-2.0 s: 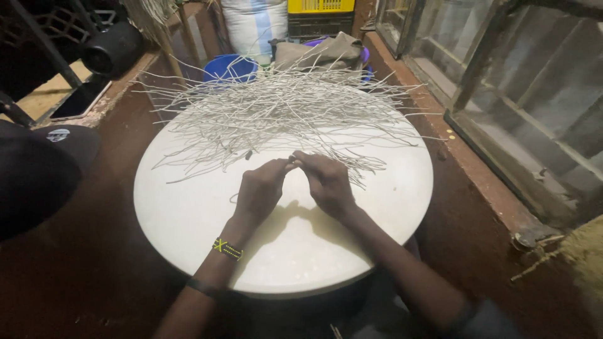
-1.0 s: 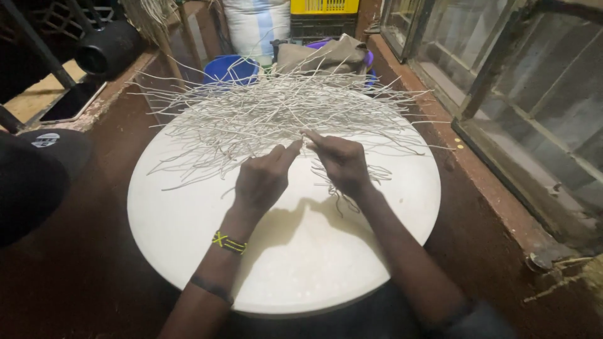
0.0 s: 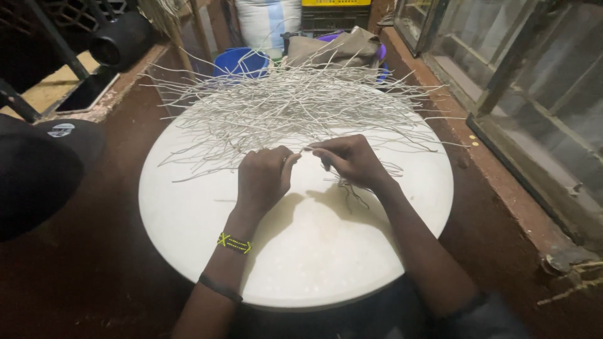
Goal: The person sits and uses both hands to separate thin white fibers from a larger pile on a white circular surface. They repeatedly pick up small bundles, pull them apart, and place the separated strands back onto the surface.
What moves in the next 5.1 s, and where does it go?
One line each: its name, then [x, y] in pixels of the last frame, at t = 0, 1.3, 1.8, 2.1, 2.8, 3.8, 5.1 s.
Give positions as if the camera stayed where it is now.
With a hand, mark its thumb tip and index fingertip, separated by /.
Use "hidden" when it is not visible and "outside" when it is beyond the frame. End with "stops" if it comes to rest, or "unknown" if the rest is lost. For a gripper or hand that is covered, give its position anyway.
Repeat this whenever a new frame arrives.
thin white strand: [301, 151] [288, 150] [285, 141] [289, 149] [321, 173] [304, 144] [301, 136]
left hand: [299, 157]/[288, 160] [281, 149]/[282, 148] [275, 147]/[276, 135] [281, 151]/[281, 152] [319, 178]/[319, 181] [314, 157]/[315, 149] [300, 155]/[305, 137]
right hand: [316, 152]/[307, 148] [299, 162]/[294, 151] [296, 164]/[293, 143] [313, 193]/[315, 178] [359, 140]/[359, 156] [336, 133]/[318, 132] [319, 139]/[308, 134]

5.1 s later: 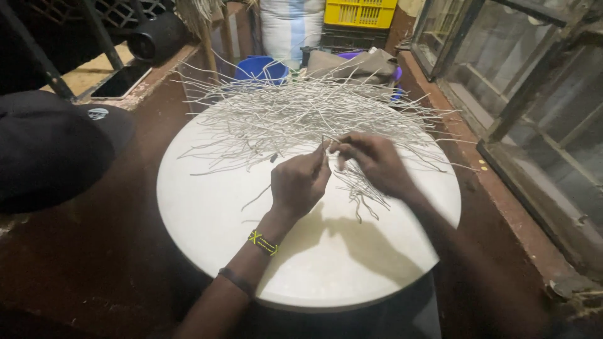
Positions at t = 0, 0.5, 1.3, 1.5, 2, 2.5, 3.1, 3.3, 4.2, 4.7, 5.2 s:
thin white strand: [325, 141] [320, 159] [319, 151] [315, 150] [305, 153] [329, 150] [337, 188] [336, 185] [333, 188] [325, 182] [332, 211]
left hand: [322, 160]/[328, 143] [313, 174]/[325, 158] [319, 159]/[323, 142] [319, 156]/[320, 145] [318, 152]/[322, 152] [289, 138]/[297, 160] [322, 189]/[317, 190] [326, 183]/[325, 184] [317, 193]/[328, 189] [299, 177]/[321, 175] [317, 201]/[327, 210]
right hand: [342, 145]/[332, 140] [371, 170]/[348, 162] [353, 138]/[343, 139] [356, 135]/[355, 131] [334, 171]/[333, 157] [343, 165]/[330, 173] [352, 197]/[337, 194] [351, 192]/[333, 190] [364, 192]/[346, 190] [372, 200]/[338, 183] [367, 212]/[333, 206]

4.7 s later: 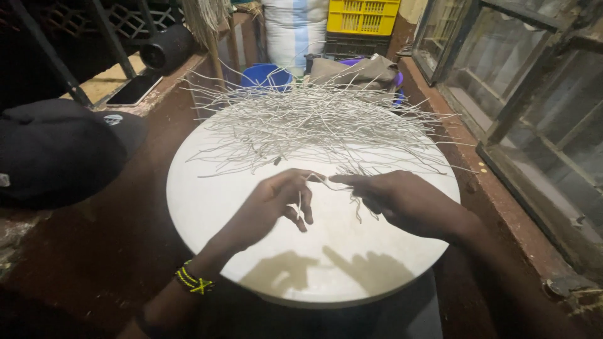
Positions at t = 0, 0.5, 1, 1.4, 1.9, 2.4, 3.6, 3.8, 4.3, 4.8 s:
thin white strand: [326, 183] [333, 210] [326, 251] [341, 200] [346, 183] [330, 212] [340, 238] [334, 213] [342, 195] [346, 272]
left hand: [302, 178]/[322, 177] [318, 200]/[329, 209] [311, 245]/[315, 260] [322, 198]/[337, 202] [322, 181]/[342, 174] [322, 203]/[329, 211] [333, 224]/[335, 235] [326, 205]/[332, 213] [332, 199]/[338, 196] [338, 267]/[342, 277]
right hand: [371, 200]/[339, 184] [367, 211]/[334, 205] [350, 246]/[344, 263] [359, 206]/[339, 202] [354, 196]/[345, 184] [363, 219]/[337, 223] [363, 237]/[336, 238] [360, 222]/[335, 208] [353, 216]/[347, 192] [365, 276]/[344, 277]

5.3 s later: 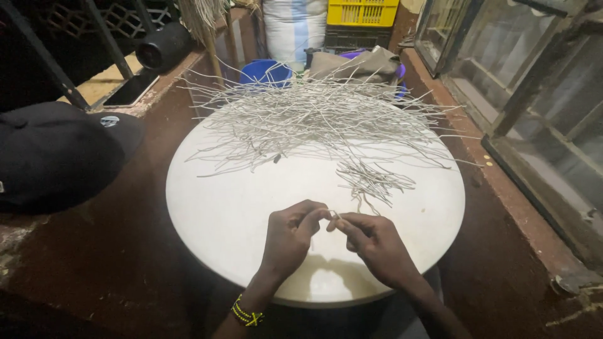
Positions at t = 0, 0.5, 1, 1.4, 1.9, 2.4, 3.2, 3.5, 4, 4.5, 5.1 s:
thin white strand: [333, 213] [340, 245] [350, 164] [346, 154] hidden hidden hidden hidden hidden hidden hidden
long white strand: hidden hidden hidden hidden hidden [336, 149] [315, 137] [332, 150] [319, 140] [312, 137] [289, 137]
left hand: [324, 210]/[333, 213] [320, 243]/[331, 249] [341, 171]/[348, 169] [340, 149]/[345, 147] [334, 154]/[331, 147] [242, 139]/[251, 123] [242, 131]/[252, 128] [256, 141]/[268, 132] [249, 142]/[257, 140] [247, 148]/[245, 148] [210, 142]/[211, 151]
right hand: [340, 223]/[327, 218] [356, 242]/[346, 252] [367, 165]/[358, 155] [370, 162]/[360, 160] [381, 171]/[380, 162] [395, 190]/[396, 185] [394, 196]/[393, 189] [375, 183]/[376, 170] [375, 119]/[374, 116] [378, 114]/[376, 111] [394, 124]/[390, 117]

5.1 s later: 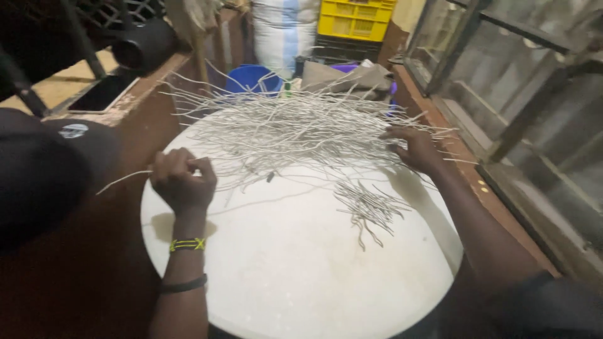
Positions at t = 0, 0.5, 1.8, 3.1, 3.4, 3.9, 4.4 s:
long white strand: [283, 162] [284, 165] [384, 164] [363, 250] [343, 256] [360, 276] [406, 285]
left hand: [190, 161]/[191, 171] [199, 164]/[199, 174] [242, 174]/[238, 154] [289, 257]/[281, 246] [262, 265]/[255, 269] [271, 288]/[275, 278] [280, 271]/[301, 267]
right hand: [388, 147]/[384, 139] [381, 158]/[378, 141] [440, 163]/[441, 157] [353, 255]/[316, 242] [313, 262]/[294, 240] [297, 291]/[293, 282] [316, 273]/[308, 262]

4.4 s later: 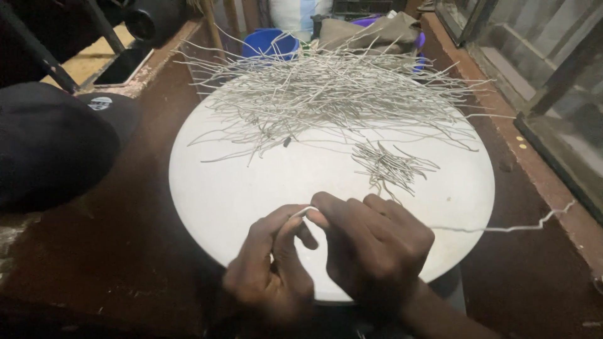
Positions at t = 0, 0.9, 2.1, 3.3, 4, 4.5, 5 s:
long white strand: [415, 227] [390, 153] [416, 179] [431, 192] [444, 282] [386, 300] [431, 294]
short white strand piece: hidden hidden hidden hidden [322, 191] [383, 150] hidden
left hand: [286, 214]/[309, 213] [242, 287]/[262, 271] [268, 188]/[270, 175] [263, 203]/[264, 221] [289, 166]/[292, 165] [376, 148]/[387, 144] [403, 189]/[404, 203]
right hand: [320, 214]/[315, 207] [312, 253]/[310, 249] [304, 174]/[294, 160] [307, 202]/[267, 192] [332, 311]/[321, 279] [318, 307]/[316, 320] [347, 305]/[374, 327]

